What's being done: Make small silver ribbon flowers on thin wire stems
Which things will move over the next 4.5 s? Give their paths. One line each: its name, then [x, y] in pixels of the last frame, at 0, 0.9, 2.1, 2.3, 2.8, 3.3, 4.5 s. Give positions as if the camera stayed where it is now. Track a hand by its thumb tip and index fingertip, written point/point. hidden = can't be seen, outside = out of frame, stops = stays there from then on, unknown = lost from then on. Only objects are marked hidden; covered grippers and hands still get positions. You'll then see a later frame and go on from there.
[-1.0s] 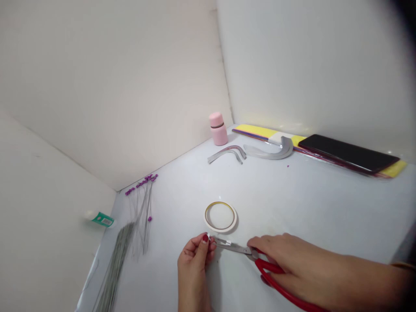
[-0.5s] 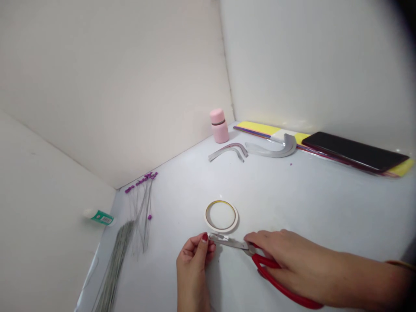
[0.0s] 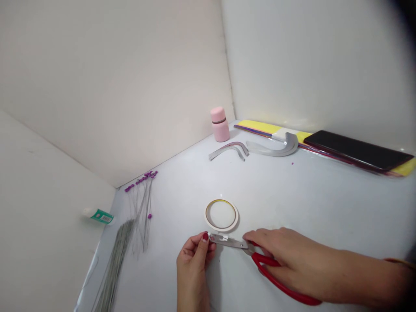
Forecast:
red-handled scissors: [259, 255] [256, 254] [250, 251] [249, 250] [252, 224] [250, 195] [250, 195]
roll of white tape: [222, 214] [222, 214] [222, 214] [222, 214] [222, 203] [224, 188] [224, 188]
small silver ribbon piece: [210, 236] [209, 236] [209, 234] [208, 235] [209, 235] [213, 234] [222, 237]
left hand: [209, 235]/[207, 236] [209, 236]/[208, 234] [210, 233]/[208, 234] [210, 233]/[209, 235] [210, 234]/[207, 233] [213, 234]/[211, 233] [221, 236]/[222, 239]
right hand: [264, 260]/[250, 254] [260, 258]/[245, 251] [245, 261]/[251, 255] [245, 257]/[249, 254] [251, 225]/[251, 223] [235, 215]/[231, 214] [221, 233]/[227, 239]

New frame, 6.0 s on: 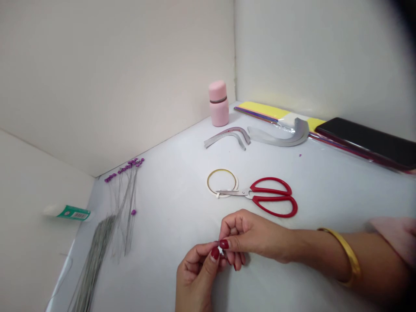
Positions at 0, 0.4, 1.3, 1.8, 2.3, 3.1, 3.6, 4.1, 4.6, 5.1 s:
left hand: [221, 250]/[219, 247] [219, 249]/[219, 246] [217, 246]/[219, 246] [223, 250]/[220, 245] [219, 250]/[220, 247] [217, 254]/[219, 247] [212, 257]/[218, 247] stops
right hand: [221, 247]/[225, 249] [220, 246]/[224, 248] [220, 247]/[224, 255] [219, 244]/[225, 250] [217, 248]/[223, 253] [217, 246]/[224, 251] [217, 250]/[222, 255] [218, 249]/[224, 258] stops

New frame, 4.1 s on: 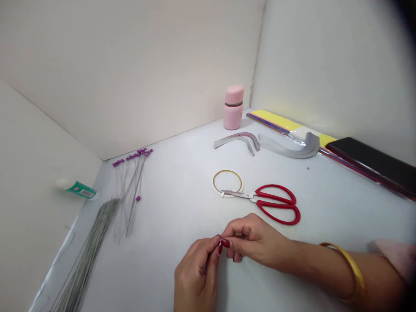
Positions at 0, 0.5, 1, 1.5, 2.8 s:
left hand: [214, 250]/[224, 241] [214, 250]/[223, 241] [215, 251]/[225, 245] [215, 251]/[223, 245] [220, 244]/[217, 238]
right hand: [222, 242]/[225, 252] [224, 242]/[222, 252] [223, 242]/[223, 253] [223, 239]/[219, 250] [228, 236]/[227, 244]

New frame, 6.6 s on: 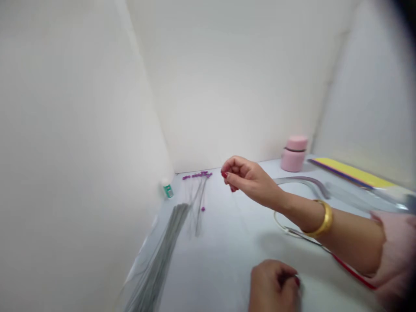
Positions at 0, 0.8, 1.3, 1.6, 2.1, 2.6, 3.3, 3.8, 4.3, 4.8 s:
small silver ribbon piece: hidden [276, 246] [290, 256] [291, 256] [291, 255] [296, 258] [299, 262] [299, 261] [299, 263] [298, 269]
thin wire stem: hidden [327, 268] [352, 255] [370, 263] [368, 268] [378, 270] [377, 271] [377, 271] [375, 273] [372, 274]
left hand: [293, 282]/[297, 275] [276, 243]/[271, 242] [289, 253]/[285, 253] [294, 255]/[287, 255] [296, 256]/[288, 256] [300, 256]/[294, 259] [303, 259]/[296, 261] [304, 258]/[296, 261] [304, 261]/[297, 263] [304, 265]/[297, 267]
right hand: [228, 177]/[226, 176] [347, 277]/[345, 281] [294, 242]/[280, 242] [314, 251]/[297, 247] [321, 271]/[312, 278] [320, 269]/[321, 283] [323, 271]/[323, 285] [324, 271]/[321, 284] [323, 277]/[321, 287] [326, 282]/[320, 288]

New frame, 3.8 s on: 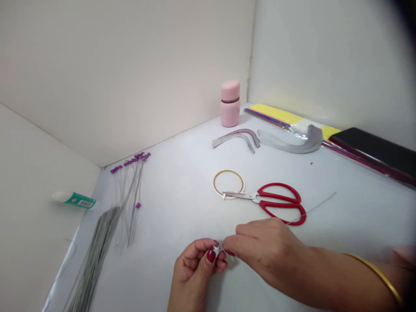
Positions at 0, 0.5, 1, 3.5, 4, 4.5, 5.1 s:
right hand: [240, 245]/[238, 260] [241, 248]/[239, 259] [244, 250]/[239, 260] [250, 253]/[239, 259] [248, 253]/[239, 260] stops

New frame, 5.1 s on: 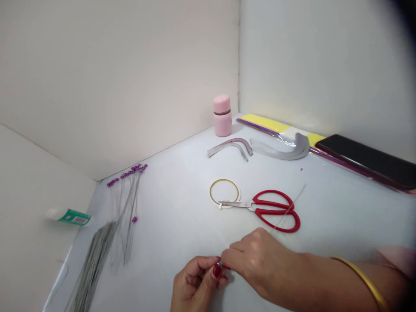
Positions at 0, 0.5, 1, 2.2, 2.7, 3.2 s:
left hand: [223, 265]/[221, 264] [219, 263]/[218, 259] [214, 262]/[206, 248] [214, 270]/[221, 271] unknown

